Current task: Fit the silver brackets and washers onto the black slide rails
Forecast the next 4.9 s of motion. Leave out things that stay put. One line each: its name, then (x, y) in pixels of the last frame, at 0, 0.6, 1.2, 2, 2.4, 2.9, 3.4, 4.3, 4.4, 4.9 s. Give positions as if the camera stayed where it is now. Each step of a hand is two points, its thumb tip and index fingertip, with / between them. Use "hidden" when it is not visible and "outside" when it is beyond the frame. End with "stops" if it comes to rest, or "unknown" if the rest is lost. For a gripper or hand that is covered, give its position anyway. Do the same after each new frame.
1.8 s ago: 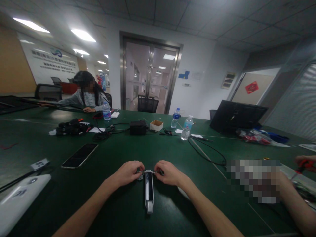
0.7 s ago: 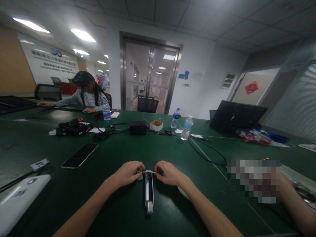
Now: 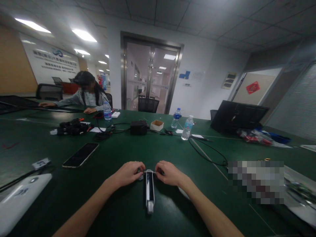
black slide rail with silver edges: (150, 191) (150, 191) (150, 190) (154, 193) (173, 174) (174, 153) (173, 146) stops
silver bracket: (141, 177) (141, 178) (141, 177) (142, 176) (165, 158) hidden hidden hidden hidden hidden
right hand: (158, 174)/(157, 174) (157, 173)/(156, 173) (157, 174)/(156, 173) (148, 179)/(145, 176) (171, 162)/(167, 157) (178, 152)/(174, 149) (176, 143)/(175, 142) stops

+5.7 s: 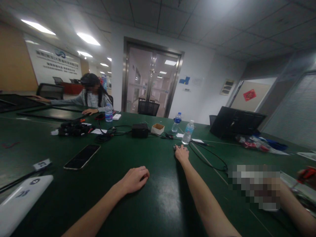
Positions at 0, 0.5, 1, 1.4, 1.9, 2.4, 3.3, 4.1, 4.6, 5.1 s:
black slide rail with silver edges: (175, 149) (175, 149) (177, 149) (183, 152) stops
right hand: (178, 149)/(176, 146) (178, 148)/(177, 147) (178, 150)/(179, 145) (180, 150)/(187, 149) stops

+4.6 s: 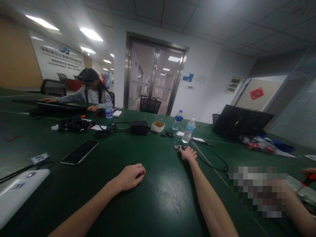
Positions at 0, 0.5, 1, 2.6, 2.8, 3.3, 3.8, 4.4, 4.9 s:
right hand: (180, 149)/(188, 148) (180, 147)/(187, 148) (187, 149)/(187, 149) (193, 152)/(194, 153) (192, 151)/(193, 152) unknown

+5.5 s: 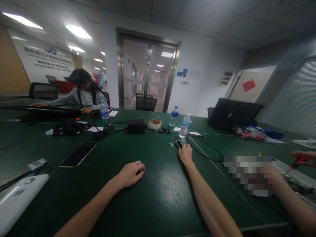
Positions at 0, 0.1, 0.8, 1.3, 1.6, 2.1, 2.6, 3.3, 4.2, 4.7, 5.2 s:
black slide rail with silver edges: (180, 145) (180, 145) (181, 145) (181, 145) (182, 144) (182, 144) (183, 143) (186, 145) (146, 183) (150, 184) (149, 183)
silver bracket: (171, 145) (171, 145) (171, 145) (171, 145) (171, 145) (171, 145) (171, 145) (171, 145) (171, 145) (166, 158) (162, 170)
left hand: (142, 173)/(144, 173) (143, 173)/(144, 173) (143, 173)/(144, 173) (143, 173)/(145, 173) (143, 173)/(144, 173) (143, 173)/(144, 173) (143, 172)/(145, 173) (143, 172)/(144, 173) (146, 168)/(151, 167) stops
right hand: (181, 148)/(183, 146) (182, 148)/(183, 144) (183, 149)/(182, 144) (183, 148)/(182, 143) (181, 145)/(183, 143) (186, 145)/(183, 147) (187, 144)/(185, 147) (190, 144)/(190, 147) (175, 150)/(179, 145) (164, 146)/(165, 141) (161, 160)/(163, 153)

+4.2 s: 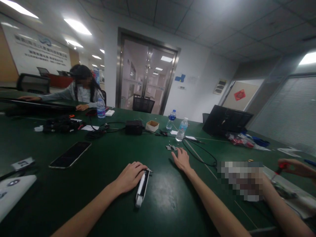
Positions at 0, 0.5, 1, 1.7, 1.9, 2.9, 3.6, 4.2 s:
silver bracket: (168, 148) (165, 159) (159, 174) stops
small metal washer: hidden hidden hidden hidden (161, 161) (159, 160) (152, 164) (152, 164)
right hand: (173, 153)/(176, 149) (162, 149)/(163, 144) (159, 164)/(161, 156) (165, 161)/(160, 160) (163, 162)/(160, 163) (161, 164)/(160, 164) (154, 172)/(153, 172) (155, 173)/(154, 172)

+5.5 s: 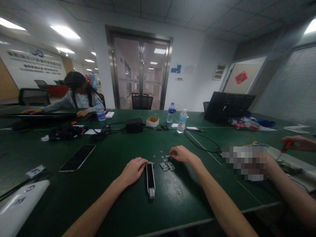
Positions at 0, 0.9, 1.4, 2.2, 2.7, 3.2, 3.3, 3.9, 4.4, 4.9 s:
small metal washer: hidden (170, 156) (173, 156) (162, 153) (155, 162) (155, 163) (155, 163) hidden hidden hidden
right hand: (174, 156)/(170, 156) (173, 156)/(172, 157) (175, 155)/(174, 155) (164, 160)/(163, 160) (157, 165)/(157, 165) (156, 166)/(157, 165) (156, 166)/(157, 165) (159, 159)/(159, 158) (168, 156)/(166, 157) (169, 155)/(167, 156)

